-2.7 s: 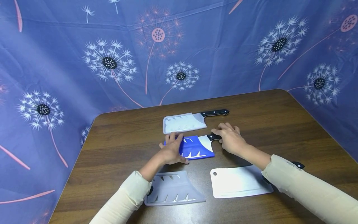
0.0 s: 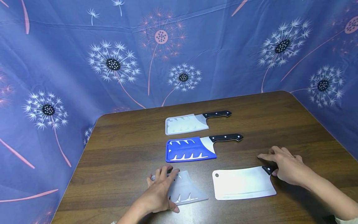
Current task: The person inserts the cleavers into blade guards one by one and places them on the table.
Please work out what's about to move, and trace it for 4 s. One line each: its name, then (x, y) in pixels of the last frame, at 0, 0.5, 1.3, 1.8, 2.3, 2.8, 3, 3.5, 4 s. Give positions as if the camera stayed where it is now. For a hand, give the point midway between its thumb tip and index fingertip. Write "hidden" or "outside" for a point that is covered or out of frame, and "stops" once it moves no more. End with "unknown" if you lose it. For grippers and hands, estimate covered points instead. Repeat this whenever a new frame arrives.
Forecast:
translucent white blade guard: (177, 188) (177, 188) (177, 187) (177, 179) (176, 166) (174, 157) stops
large steel cleaver with hole in blade: (250, 182) (250, 180) (247, 176) (245, 167) (242, 154) (240, 150) stops
left hand: (181, 191) (181, 191) (181, 189) (182, 180) (180, 167) (178, 159) stops
right hand: (271, 166) (274, 168) (275, 166) (277, 160) (278, 149) (279, 146) stops

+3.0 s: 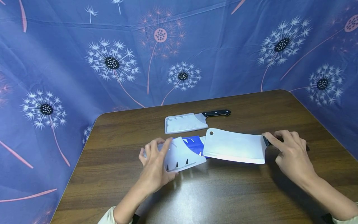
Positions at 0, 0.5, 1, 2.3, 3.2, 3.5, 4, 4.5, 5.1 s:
translucent white blade guard: (173, 156) (173, 155) (173, 156) (174, 156) (172, 153) (170, 152) (173, 154) (178, 157) (184, 159)
large steel cleaver with hole in blade: (241, 147) (240, 148) (240, 149) (238, 150) (236, 149) (236, 149) (230, 153) (216, 155) (200, 159)
left hand: (177, 158) (178, 157) (178, 158) (179, 158) (177, 155) (174, 154) (178, 155) (184, 157) (190, 159)
right hand: (280, 143) (279, 143) (279, 144) (277, 145) (276, 146) (275, 146) (268, 147) (252, 147) (234, 151)

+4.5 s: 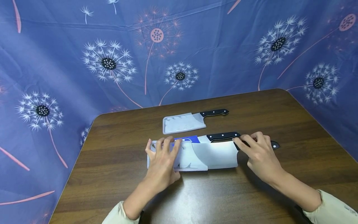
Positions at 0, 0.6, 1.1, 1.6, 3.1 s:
translucent white blade guard: (176, 157) (182, 159) (183, 159) (184, 163) (189, 179)
large steel cleaver with hole in blade: (214, 155) (197, 159) (193, 159) (193, 163) (199, 177)
left hand: (182, 157) (188, 159) (189, 160) (190, 165) (194, 181)
right hand: (249, 146) (231, 150) (224, 150) (223, 154) (222, 167)

